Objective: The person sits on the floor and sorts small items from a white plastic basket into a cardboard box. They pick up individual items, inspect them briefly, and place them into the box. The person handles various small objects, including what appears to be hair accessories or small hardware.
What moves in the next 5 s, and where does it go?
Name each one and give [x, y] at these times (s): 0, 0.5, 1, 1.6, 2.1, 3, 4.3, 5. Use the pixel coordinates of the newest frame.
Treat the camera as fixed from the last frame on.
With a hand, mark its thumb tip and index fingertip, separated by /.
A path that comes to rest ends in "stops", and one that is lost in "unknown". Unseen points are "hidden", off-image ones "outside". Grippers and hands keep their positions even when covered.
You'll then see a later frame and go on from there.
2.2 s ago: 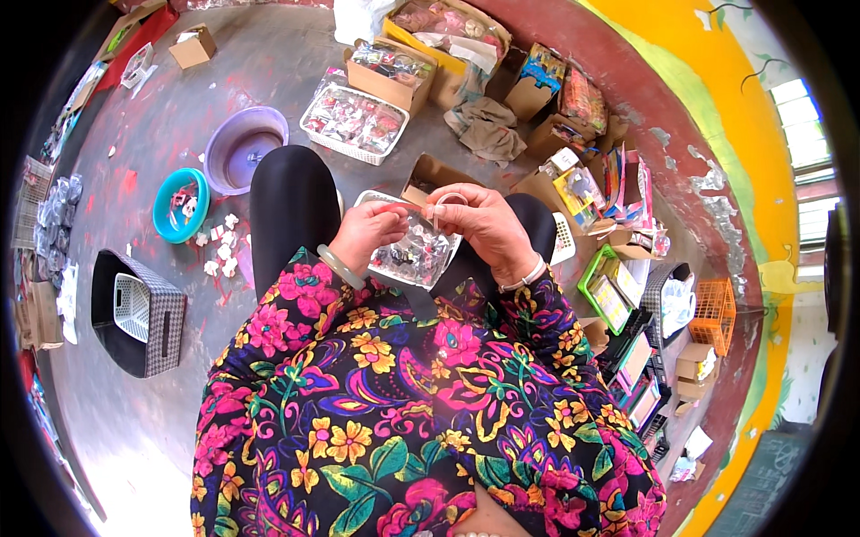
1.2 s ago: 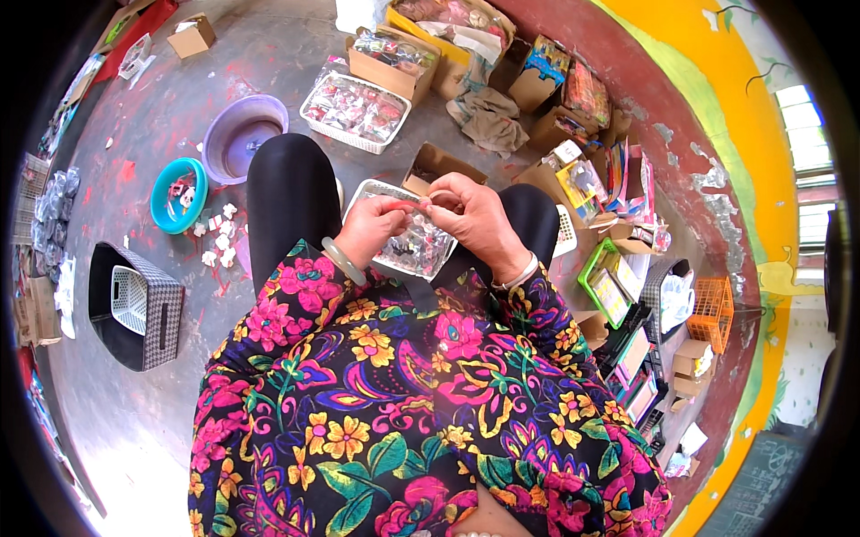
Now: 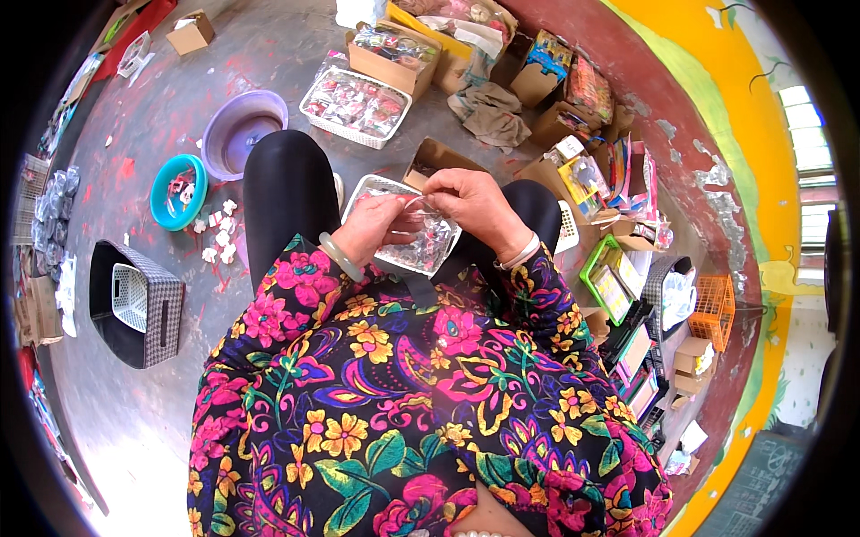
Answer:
thin red adhesive backing strip: [410, 199] [412, 199] [413, 200] [403, 191] [405, 185] [397, 171] hidden hidden
left hand: [402, 197]/[419, 204] [404, 199]/[419, 209] [403, 198]/[421, 205] [391, 188]/[417, 188] [387, 185]/[415, 186] [395, 192]/[404, 191] [405, 205]/[420, 202] [407, 217]/[421, 212]
right hand: [436, 196]/[430, 193] [423, 210]/[418, 207] [430, 201]/[424, 198] [428, 216]/[418, 195] [422, 206]/[423, 196] [426, 197]/[424, 199] [415, 203]/[415, 198] [415, 213]/[419, 209]

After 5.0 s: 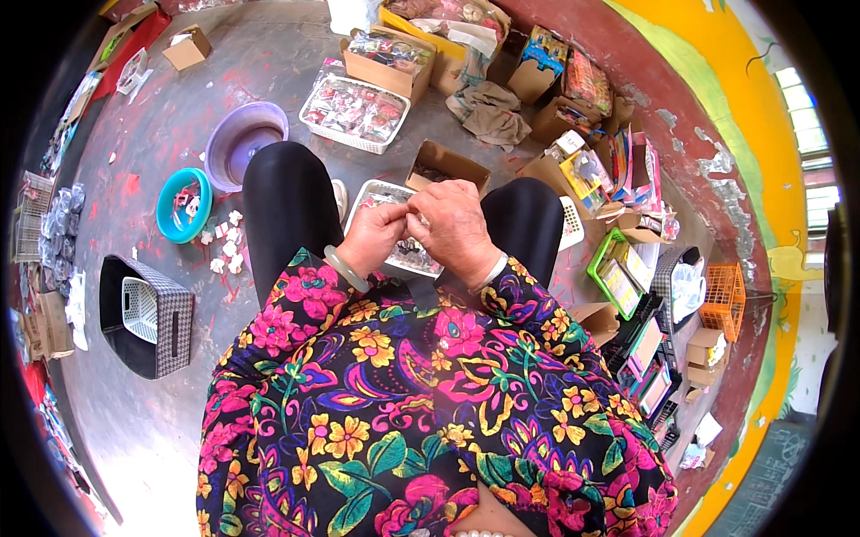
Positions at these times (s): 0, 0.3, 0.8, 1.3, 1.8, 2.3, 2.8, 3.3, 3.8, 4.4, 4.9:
small clear plastic bag: [407, 228] [407, 231] [407, 231] [407, 232] [408, 232] [411, 227] [401, 216] [402, 218] [397, 218] [400, 218] [402, 211]
thin red adhesive backing strip: hidden hidden hidden hidden hidden [417, 208] [517, 197] [555, 294] hidden hidden hidden
left hand: [408, 220]/[422, 214] [406, 223]/[419, 216] [409, 222]/[419, 212] [407, 224]/[419, 213] [407, 224]/[419, 214] [410, 217]/[419, 210] [394, 205]/[406, 204] [388, 206]/[400, 204] [384, 206]/[395, 205] [386, 206]/[397, 206] [389, 196]/[404, 195]
right hand: [415, 215]/[419, 210] [415, 215]/[419, 210] [415, 215]/[419, 210] [414, 214]/[418, 212] [415, 214]/[418, 211] [424, 209]/[423, 206] [541, 193]/[539, 185] [571, 287]/[568, 285] [539, 308]/[545, 296] [575, 296]/[565, 288] [566, 194]/[562, 180]

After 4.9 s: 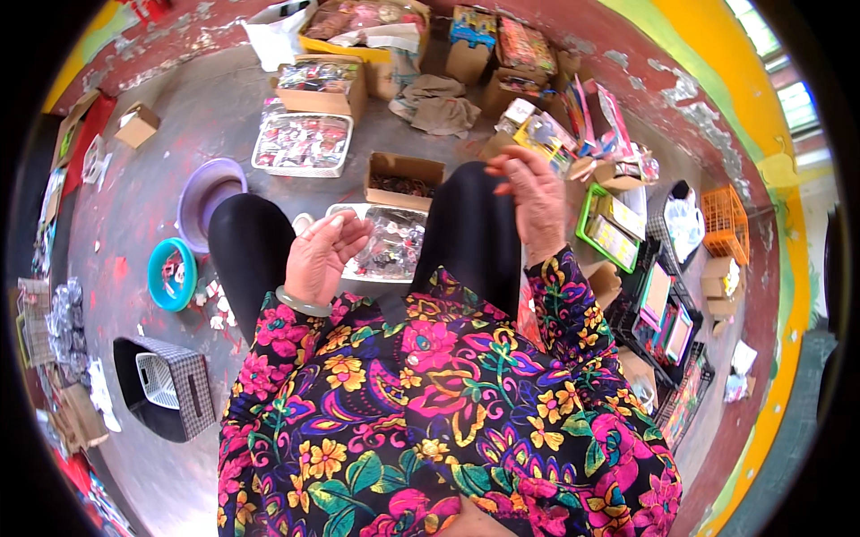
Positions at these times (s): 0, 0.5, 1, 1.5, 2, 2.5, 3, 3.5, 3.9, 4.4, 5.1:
small clear plastic bag: [352, 231] [356, 226] [365, 232] [365, 230] [365, 230] [365, 228] [368, 234] [368, 231] [370, 236] [368, 231] [372, 229]
left hand: [335, 221]/[350, 215] [339, 221]/[351, 210] [346, 228]/[355, 221] [349, 229]/[359, 220] [342, 227]/[358, 219] [348, 228]/[354, 221] [357, 232]/[367, 226] [351, 228]/[361, 224] [356, 231]/[365, 227] [347, 228]/[359, 222] [369, 232]/[373, 225]
right hand: [509, 168]/[504, 155] [375, 219]/[374, 220] [383, 217]/[379, 220] [385, 220]/[377, 216] [392, 223]/[380, 222] [391, 218]/[377, 213] [379, 226]/[377, 226] [389, 211]/[389, 208] [382, 232]/[381, 231] [389, 221]/[388, 224] [386, 225]/[379, 217]

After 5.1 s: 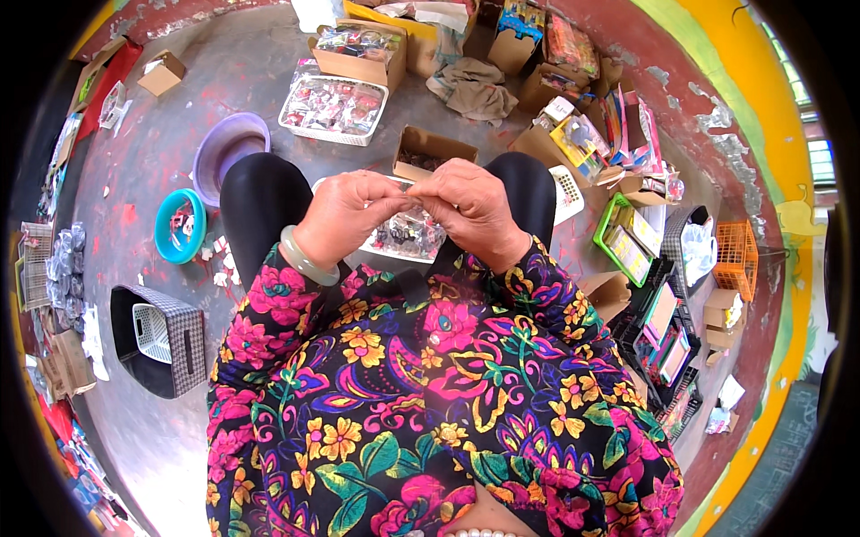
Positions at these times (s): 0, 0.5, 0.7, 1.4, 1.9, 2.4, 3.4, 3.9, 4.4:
small clear plastic bag: [407, 204] [391, 199] [381, 194] [410, 215] [407, 214] hidden hidden hidden hidden
left hand: [400, 206]/[404, 200] [367, 198]/[373, 189] [338, 172]/[346, 168] [329, 176]/[335, 174] [339, 176]/[342, 175] [327, 172]/[333, 181] [347, 183]/[344, 193] stops
right hand: [420, 201]/[415, 193] [408, 193]/[407, 183] [404, 171]/[401, 164] [427, 222]/[425, 220] [396, 171]/[389, 170] [613, 143]/[611, 150] [530, 208]/[534, 211] [518, 208]/[526, 210] [529, 207]/[530, 209]

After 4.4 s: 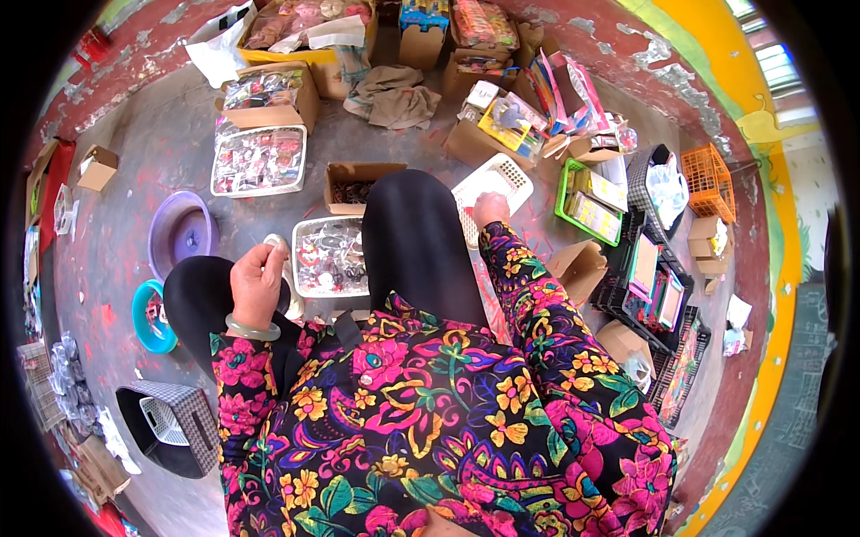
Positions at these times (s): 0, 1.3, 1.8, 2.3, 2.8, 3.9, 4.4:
clear plastic bag with red strip: [469, 212] [501, 154] [324, 270] [322, 255] [330, 263] [330, 268] [319, 276]
left hand: [279, 248]/[281, 255] [291, 243]/[289, 249] [326, 278]/[327, 257] [314, 266]/[326, 258] [324, 276]/[333, 265] [319, 270]/[331, 259] [313, 275]/[325, 263]
right hand: [479, 202]/[480, 204] [508, 156]/[504, 156] [335, 267]/[329, 261] [333, 244]/[334, 246] [342, 256]/[340, 254] [337, 260]/[337, 256] [327, 270]/[326, 267]

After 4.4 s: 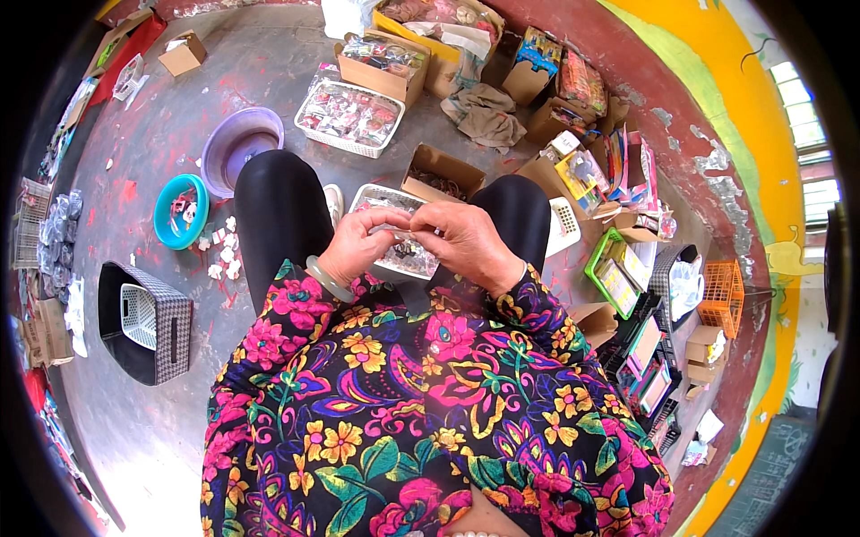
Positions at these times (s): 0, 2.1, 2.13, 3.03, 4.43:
clear plastic bag with red strip: [403, 236] [408, 213] [408, 211] [388, 225] [395, 225]
left hand: [392, 234]/[409, 227] [407, 233]/[411, 211] [407, 230]/[410, 209] [373, 228]/[389, 225] [385, 221]/[402, 227]
right hand: [421, 233]/[419, 230] [417, 240]/[400, 225] [418, 239]/[399, 223] [486, 154]/[476, 145] [479, 163]/[476, 165]

